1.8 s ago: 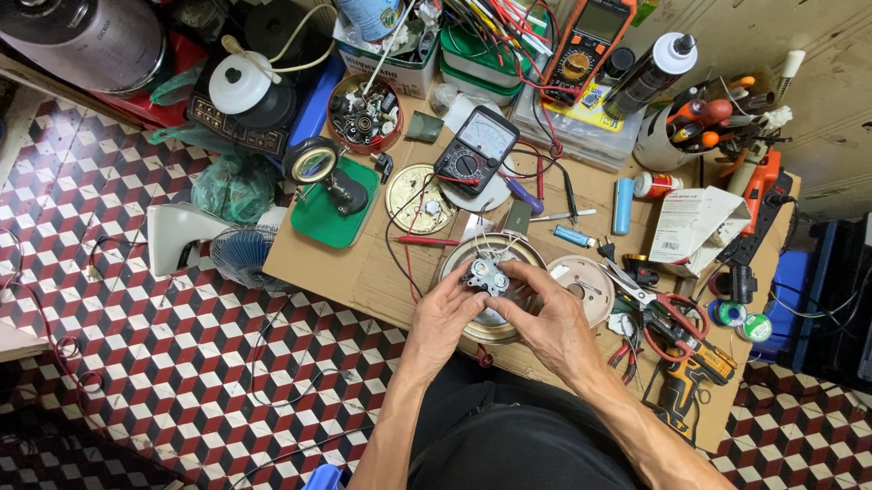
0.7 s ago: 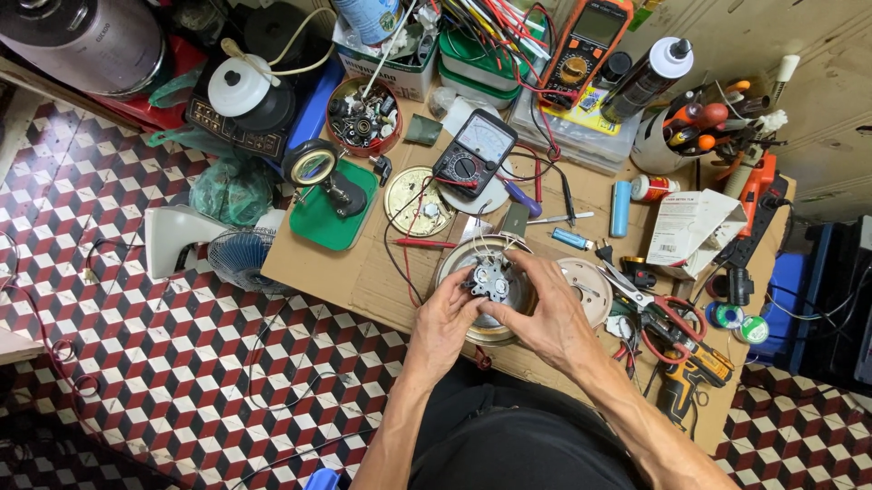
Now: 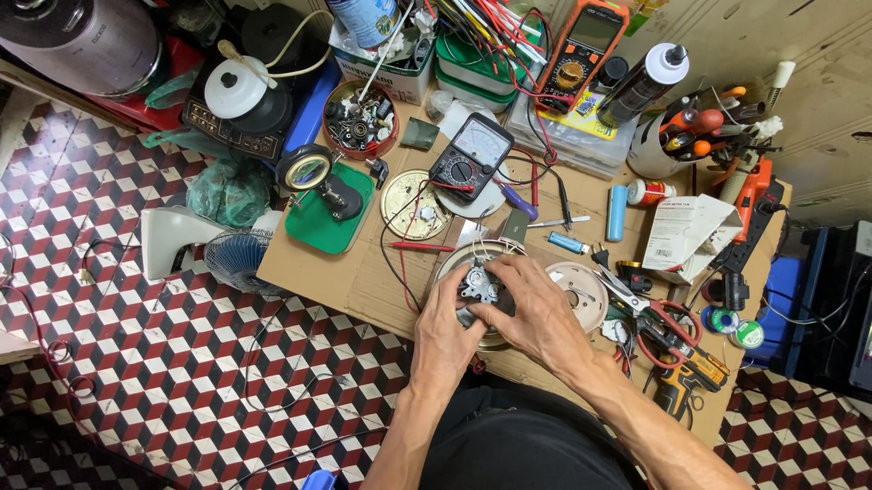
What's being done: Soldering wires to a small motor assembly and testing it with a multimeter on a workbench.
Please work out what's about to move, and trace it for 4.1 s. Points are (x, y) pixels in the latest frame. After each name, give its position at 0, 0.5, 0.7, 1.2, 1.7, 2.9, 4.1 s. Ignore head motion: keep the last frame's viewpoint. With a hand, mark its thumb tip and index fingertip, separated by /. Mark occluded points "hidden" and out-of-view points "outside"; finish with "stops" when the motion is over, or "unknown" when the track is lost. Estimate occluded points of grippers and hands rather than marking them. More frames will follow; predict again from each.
gray star-shaped metal plate with round discs: (478, 284) (479, 285) (478, 285) (472, 284) (473, 281) (540, 282) (537, 284)
right hand: (477, 311)/(489, 264) (476, 305)/(491, 264) (476, 306)/(490, 267) (480, 312)/(483, 265) (479, 307)/(487, 260) (549, 298)/(534, 263) (565, 276)/(547, 281)

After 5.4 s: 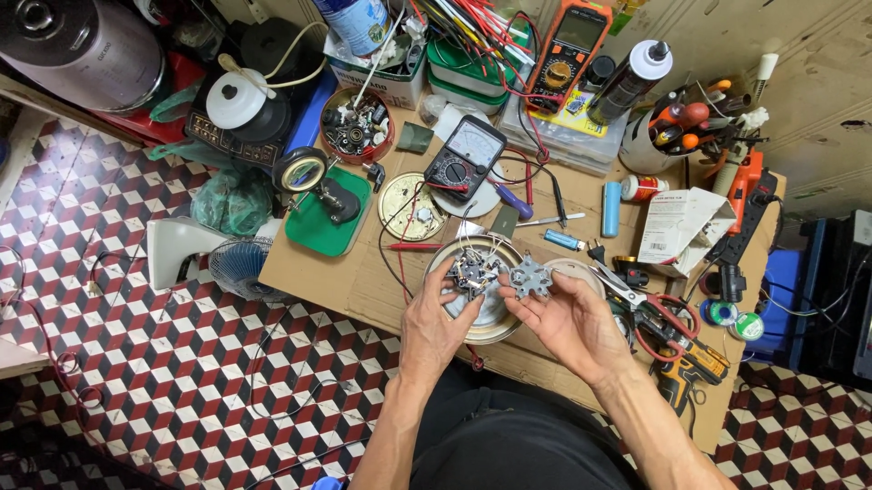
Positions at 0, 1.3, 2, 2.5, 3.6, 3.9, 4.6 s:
gray star-shaped metal plate with round discs: (529, 279) (482, 264) (473, 274) stops
right hand: (559, 272)/(528, 272) (495, 290)/(484, 231) (492, 292)/(462, 250) (488, 296)/(455, 256) (487, 282)/(496, 267) (486, 289)/(494, 272) (489, 289)/(491, 275)

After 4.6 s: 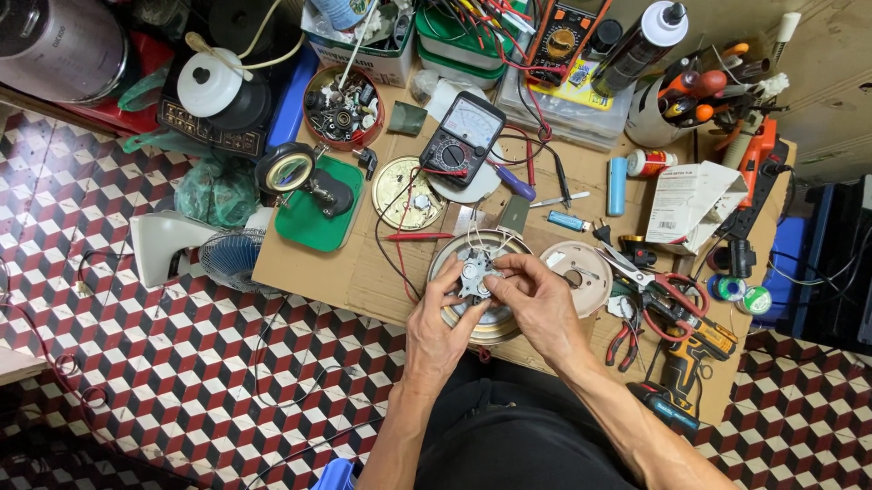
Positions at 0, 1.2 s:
left hand: (486, 305)/(456, 264) (467, 264)/(463, 250)
right hand: (490, 283)/(492, 266) (560, 293)/(553, 300)

